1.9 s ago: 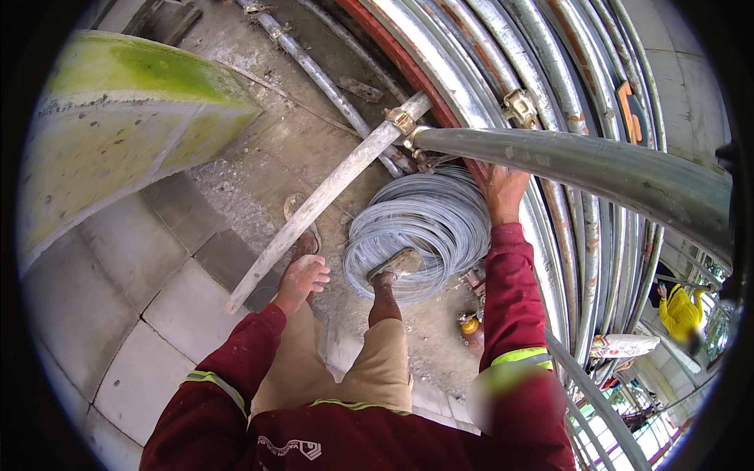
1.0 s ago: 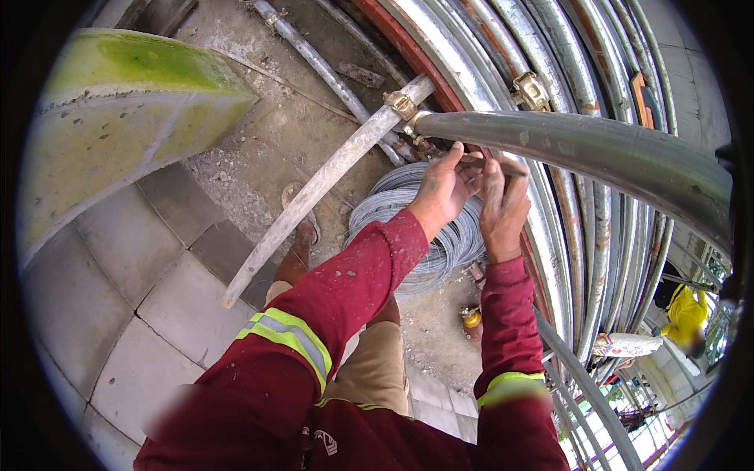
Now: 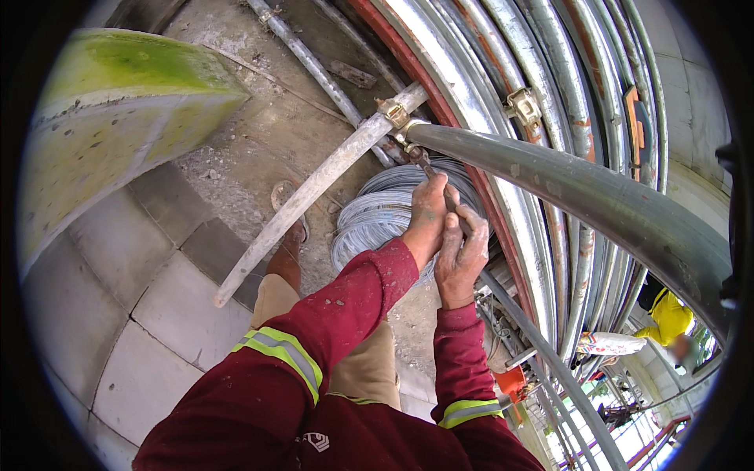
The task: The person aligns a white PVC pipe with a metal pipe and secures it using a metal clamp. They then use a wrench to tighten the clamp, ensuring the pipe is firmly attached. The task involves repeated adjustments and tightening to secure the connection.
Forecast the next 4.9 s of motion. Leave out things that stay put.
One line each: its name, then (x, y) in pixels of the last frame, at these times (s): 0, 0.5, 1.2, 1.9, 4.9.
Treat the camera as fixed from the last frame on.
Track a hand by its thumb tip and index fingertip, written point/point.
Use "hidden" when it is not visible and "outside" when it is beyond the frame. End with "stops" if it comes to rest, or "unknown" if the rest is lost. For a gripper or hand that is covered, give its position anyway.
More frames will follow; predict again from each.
metal ratchet wrench with tapered handle: (438, 181) (436, 182) (445, 156) (401, 180) (372, 178)
left hand: (444, 168)/(451, 185) (441, 165)/(447, 175) (480, 126)/(485, 134) (393, 211)/(383, 206) unknown
right hand: (457, 210)/(465, 200) (453, 210)/(460, 202) (504, 158)/(504, 152) (406, 188)/(379, 192) (371, 180)/(351, 186)

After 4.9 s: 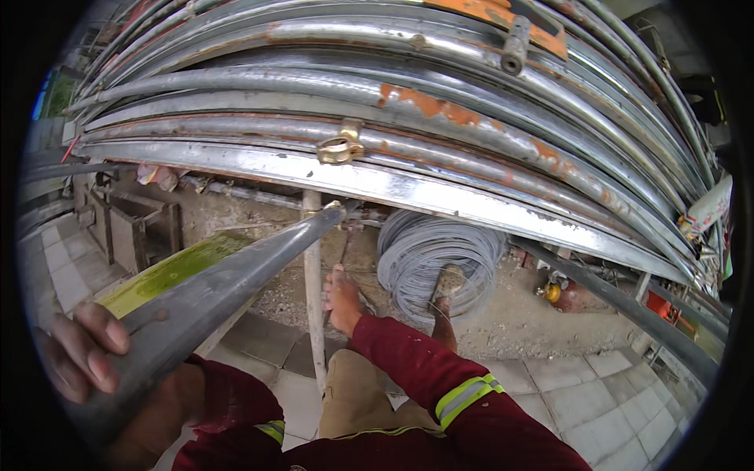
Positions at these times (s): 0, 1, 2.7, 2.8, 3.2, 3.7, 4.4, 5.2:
metal ratchet wrench with tapered handle: (342, 261) (338, 260) (355, 262) (333, 265) (350, 257) (347, 261) (337, 271) (325, 283)
right hand: (340, 264)/(332, 276) (343, 256)/(333, 270) (341, 278)/(347, 279) (330, 269)/(328, 277) (346, 273)/(344, 279) (340, 264)/(334, 278) (374, 261)/(372, 273) (343, 315)/(345, 301)

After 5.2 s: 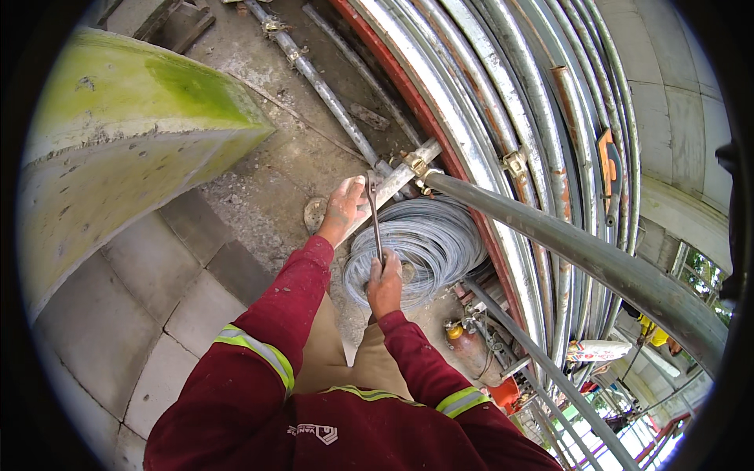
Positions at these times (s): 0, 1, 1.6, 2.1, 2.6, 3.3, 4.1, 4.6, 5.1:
metal ratchet wrench with tapered handle: (376, 224) (372, 162) (357, 155) (390, 179) (369, 182) (373, 177) (368, 182) (408, 150) (426, 151)
left hand: (363, 177)/(363, 176) (386, 154)/(384, 149) (362, 169)/(364, 167) (399, 169)/(396, 174) (374, 195)/(372, 176) (368, 161)/(369, 170) (397, 142)/(391, 139) (397, 133)/(386, 149) (395, 132)/(382, 143)
right hand: (376, 262)/(383, 251) (661, 329)/(660, 282) (636, 333)/(653, 261) (647, 330)/(645, 266) (599, 281)/(596, 240) (379, 168)/(368, 166) (345, 203)/(337, 203) (439, 157)/(419, 143) (425, 154)/(425, 152)

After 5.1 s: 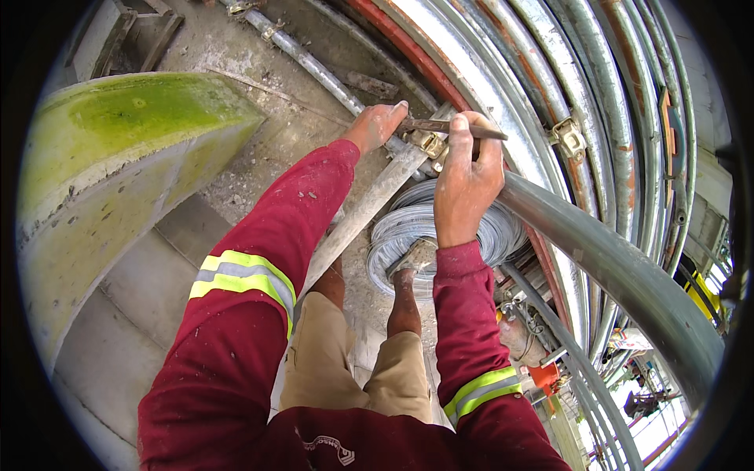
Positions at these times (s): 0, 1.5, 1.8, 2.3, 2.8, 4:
metal ratchet wrench with tapered handle: (448, 127) (394, 189) (395, 186) (387, 194) (365, 131) (402, 307)
left hand: (407, 105)/(394, 120) (412, 109)/(401, 121) (405, 113)/(397, 123) (405, 128)/(407, 135) (392, 129)/(386, 120) (422, 125)/(417, 135)
right hand: (443, 136)/(443, 132) (371, 223)/(373, 216) (370, 223)/(373, 216) (358, 227)/(364, 218) (398, 280)/(401, 269) (399, 292)/(397, 292)

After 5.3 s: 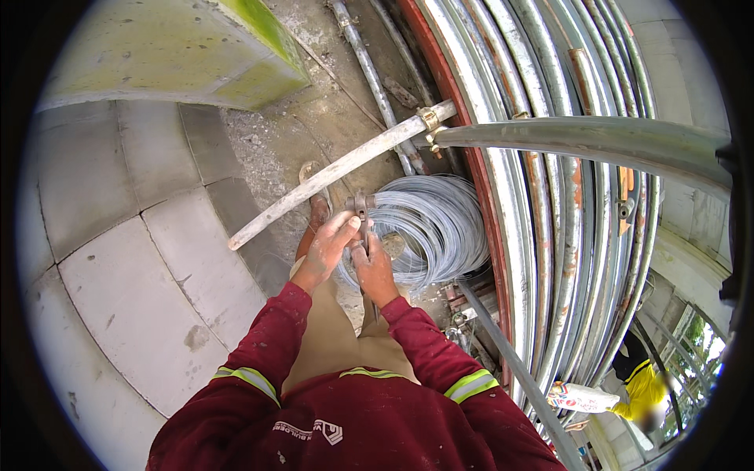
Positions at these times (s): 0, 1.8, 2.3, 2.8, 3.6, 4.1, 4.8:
metal ratchet wrench with tapered handle: (365, 245) (394, 124) (400, 124) (402, 149) (388, 132) (397, 127) (369, 137)
left hand: (354, 221)/(364, 219) (411, 115)/(406, 118) (413, 124)/(404, 130) (410, 133)/(402, 133) (393, 136)/(396, 127) (399, 127)/(406, 121) (390, 121)/(386, 117)

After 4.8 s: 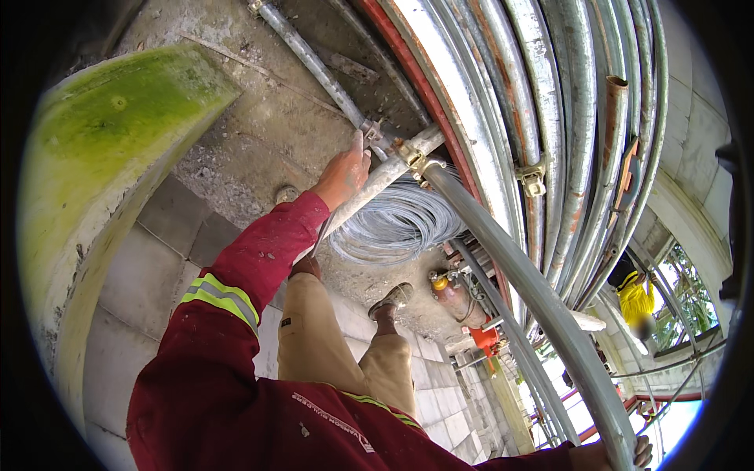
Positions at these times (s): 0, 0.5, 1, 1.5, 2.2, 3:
metal ratchet wrench with tapered handle: (348, 179) (366, 156) (372, 173) (353, 155) (341, 154) (372, 172)
left hand: (368, 155)/(358, 139) (373, 163)/(377, 152) (383, 153)/(380, 156) (360, 161)/(360, 140) (350, 154)/(344, 143) (375, 156)/(368, 157)

